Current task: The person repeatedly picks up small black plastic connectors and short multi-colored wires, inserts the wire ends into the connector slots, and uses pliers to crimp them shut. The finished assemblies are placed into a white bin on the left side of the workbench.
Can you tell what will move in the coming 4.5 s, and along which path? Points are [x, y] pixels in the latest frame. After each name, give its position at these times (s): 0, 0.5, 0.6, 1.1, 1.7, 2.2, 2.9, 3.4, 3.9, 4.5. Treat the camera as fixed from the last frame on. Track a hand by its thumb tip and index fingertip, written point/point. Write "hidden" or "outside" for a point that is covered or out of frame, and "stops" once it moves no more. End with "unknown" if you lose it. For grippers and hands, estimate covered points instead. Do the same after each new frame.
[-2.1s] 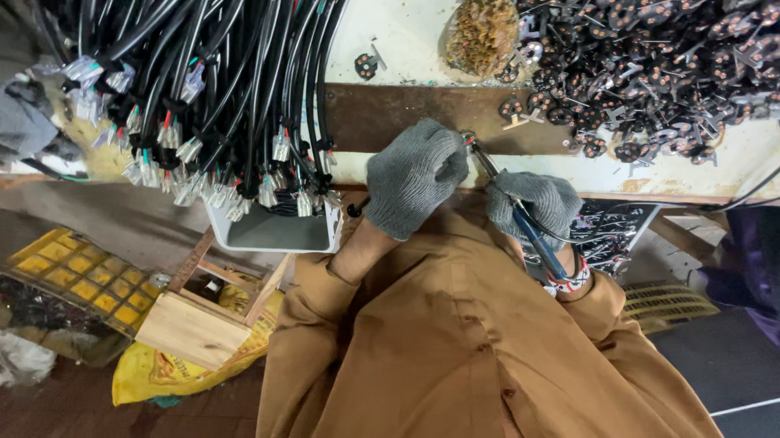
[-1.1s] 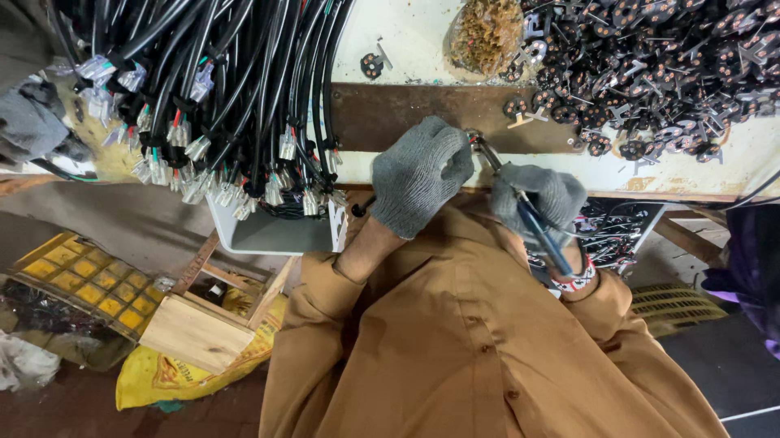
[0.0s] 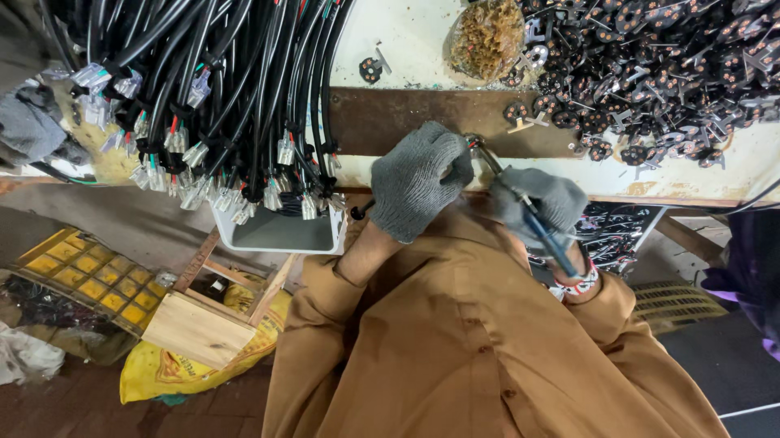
blue-handled soldering iron: [526, 209] [564, 213] [547, 183] [537, 175] [560, 241] [527, 184] [554, 212] [559, 193] [537, 225] [542, 219]
black cable with colored wire ends: [400, 185] [374, 193] [371, 192] [369, 188] [403, 200] [401, 192] hidden hidden hidden hidden
black cable with colored wire ends: hidden hidden hidden hidden hidden hidden hidden hidden [440, 151] [418, 216]
round black connector with metal tab: [473, 142] [444, 156] [441, 152] [438, 150] [475, 166] [477, 153] hidden hidden hidden hidden
left hand: [465, 160]/[458, 158] [433, 164]/[431, 162] [434, 163]/[432, 161] [431, 157]/[427, 158] [470, 167]/[462, 168] [474, 167]/[462, 160] [508, 174]/[489, 167] [244, 82]/[234, 90] [439, 212]/[443, 206] [447, 196]/[447, 190]
right hand: [509, 191]/[520, 175] [525, 179]/[523, 179] [520, 161]/[518, 149] [495, 128]/[527, 126] [521, 191]/[539, 189] [488, 148]/[511, 149] [529, 160]/[564, 152] [525, 150]/[554, 148] [529, 199]/[532, 175] [495, 188]/[525, 178]

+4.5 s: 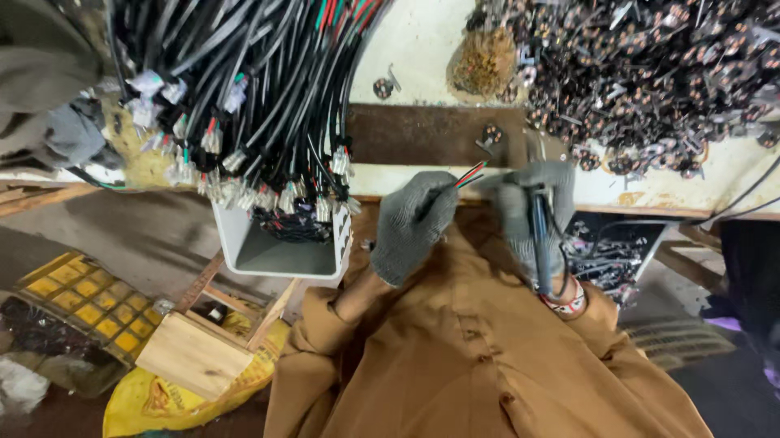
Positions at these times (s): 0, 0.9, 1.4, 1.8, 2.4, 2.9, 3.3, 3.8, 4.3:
blue-handled soldering iron: [539, 213] [537, 207] [555, 200] [560, 206] [553, 188] [517, 177] [532, 221] [525, 210] [526, 212]
black cable with colored wire ends: [424, 211] [415, 211] [425, 211] [426, 220] [414, 145] [402, 173] [408, 182] stops
round black connector with metal tab: [491, 134] [491, 134] [491, 134] [491, 134] [491, 134] [477, 148] stops
left hand: [451, 191]/[451, 187] [452, 194]/[454, 186] [475, 202]/[474, 192] [474, 208]/[472, 197] [485, 102]/[475, 96] [456, 148]/[450, 142] [469, 155]/[466, 150] stops
right hand: [495, 186]/[521, 176] [477, 203]/[517, 174] [486, 200]/[538, 170] [495, 204]/[549, 168] [510, 152]/[545, 150] [470, 157]/[510, 148] [520, 193]/[519, 187] [503, 185]/[511, 183] [504, 184]/[513, 180]

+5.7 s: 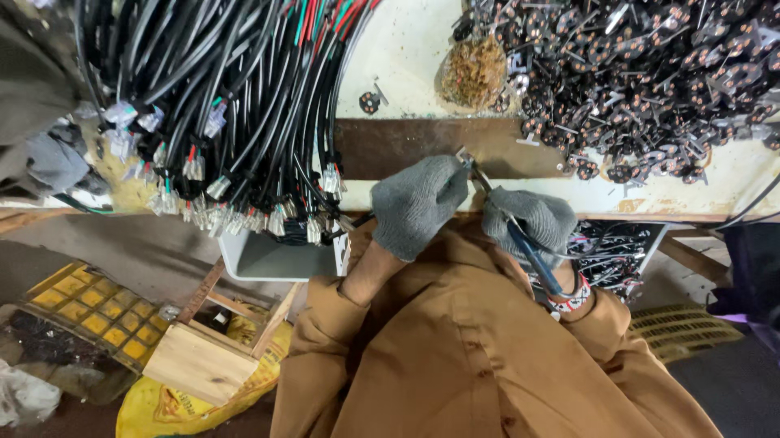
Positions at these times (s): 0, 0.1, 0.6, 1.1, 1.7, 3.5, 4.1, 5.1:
blue-handled soldering iron: [514, 225] [515, 224] [517, 229] [517, 224] [601, 261] [555, 241] [538, 215] [521, 224]
black cable with colored wire ends: [400, 201] [399, 201] [400, 204] [400, 201] [376, 208] [400, 212] [402, 221] [404, 231]
round black connector with metal tab: [467, 162] [467, 162] [467, 165] [465, 161] [433, 167] [460, 174] [459, 174] hidden
left hand: [466, 178]/[459, 168] [464, 176]/[458, 169] [464, 178]/[459, 168] [465, 183]/[456, 169] [437, 185]/[434, 175] [453, 183]/[449, 178] [448, 186]/[448, 180] [447, 207]/[450, 197]
right hand: [487, 210]/[498, 200] [488, 207]/[500, 199] [491, 204]/[503, 197] [492, 206]/[504, 196] [542, 199]/[555, 195] [584, 229]/[570, 232] [486, 178]/[516, 177] [472, 209]/[501, 195]

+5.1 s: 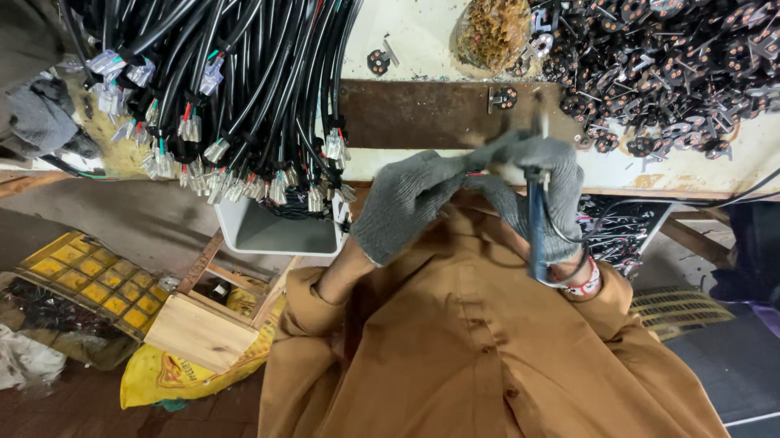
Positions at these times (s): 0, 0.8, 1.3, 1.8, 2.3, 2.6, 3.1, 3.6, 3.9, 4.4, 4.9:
blue-handled soldering iron: [537, 195] [556, 184] [548, 190] [543, 185] [533, 181] [532, 175] [534, 172] [536, 206] [534, 203] stops
black cable with colored wire ends: [412, 201] [431, 190] [403, 103] [425, 170] [417, 181] [434, 188] [416, 174] [412, 171] stops
round black connector with metal tab: hidden [482, 140] [417, 2] [473, 94] [481, 137] [481, 136] stops
left hand: [458, 176]/[462, 165] [470, 171]/[470, 164] [449, 49]/[441, 45] [473, 133]/[468, 128] [474, 153]/[473, 143] [480, 158]/[486, 148] [475, 144]/[476, 135] [471, 141]/[474, 138] [475, 144]/[474, 136] [475, 143]/[470, 140] [477, 146]/[477, 132]
right hand: [484, 179]/[517, 163] [489, 159]/[542, 152] [487, 177]/[509, 157] [493, 147]/[533, 148] [495, 149]/[518, 148] [479, 162]/[519, 148] [482, 151]/[522, 143] [520, 176]/[523, 171] [509, 173]/[524, 177] [501, 181]/[518, 179] [501, 182]/[520, 175]

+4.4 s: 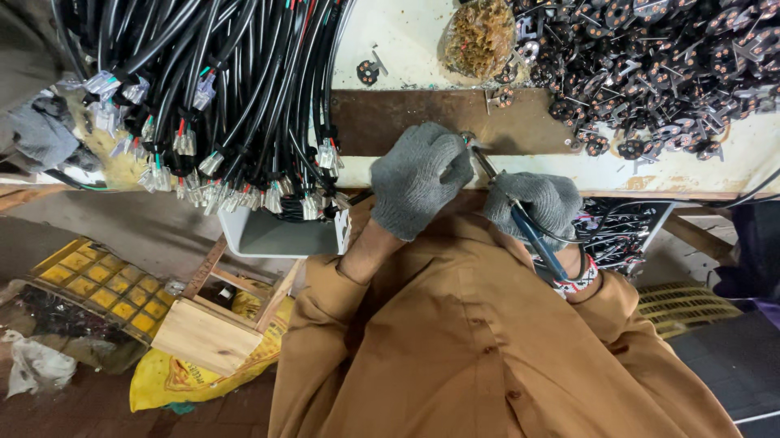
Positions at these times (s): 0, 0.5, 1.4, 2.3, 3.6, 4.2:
blue-handled soldering iron: [518, 212] [519, 212] [519, 209] [522, 206] [578, 242] [563, 196]
black cable with colored wire ends: [400, 180] [401, 179] [399, 178] [401, 177] [375, 195] [409, 187]
round black connector with metal tab: [468, 140] [470, 141] [470, 140] [469, 138] [434, 151] [478, 147]
left hand: [464, 153]/[459, 151] [466, 156]/[465, 143] [465, 151]/[464, 143] [468, 153]/[463, 142] [433, 156]/[430, 153] [476, 155]/[470, 153]
right hand: [491, 189]/[508, 188] [492, 190]/[510, 183] [493, 184]/[508, 181] [497, 187]/[511, 179] [525, 191]/[533, 196] [576, 218]/[561, 231]

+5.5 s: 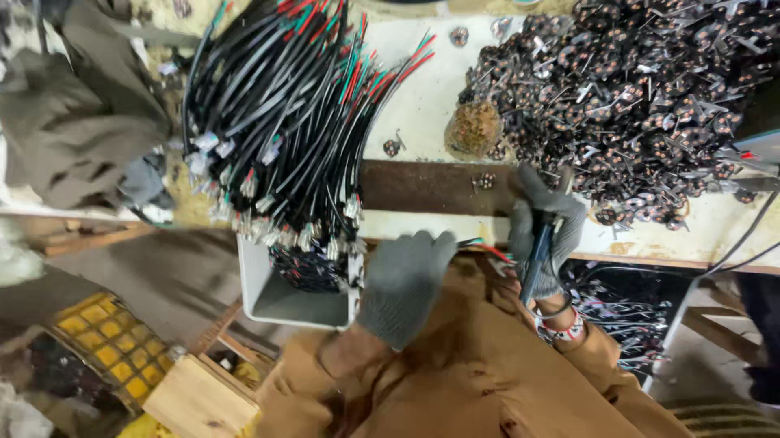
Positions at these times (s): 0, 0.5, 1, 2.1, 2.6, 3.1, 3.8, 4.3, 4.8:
blue-handled soldering iron: [546, 234] [538, 234] [547, 235] [534, 259] [538, 253] [543, 248] [544, 248] [557, 235] [507, 229]
black cable with colored wire ends: hidden hidden [324, 148] [429, 238] [432, 254] [430, 254] [433, 251] [417, 202] [398, 208]
round black connector with metal tab: [485, 181] [485, 181] [485, 181] [485, 181] [485, 181] [485, 181] [485, 181] [485, 181] [475, 197]
left hand: [436, 246]/[436, 241] [340, 165]/[324, 147] [325, 168]/[329, 156] [452, 226]/[450, 216] [459, 243]/[459, 234] [458, 244]/[462, 234] [473, 237]/[471, 229] [462, 175]/[454, 168] [449, 187]/[446, 181]
right hand: [513, 197]/[541, 197] [507, 190]/[536, 193] [533, 210]/[541, 204] [506, 229]/[513, 228] [483, 232]/[521, 223] [489, 233]/[520, 217] [484, 231]/[492, 223] [519, 196]/[554, 201] [463, 202]/[501, 198]

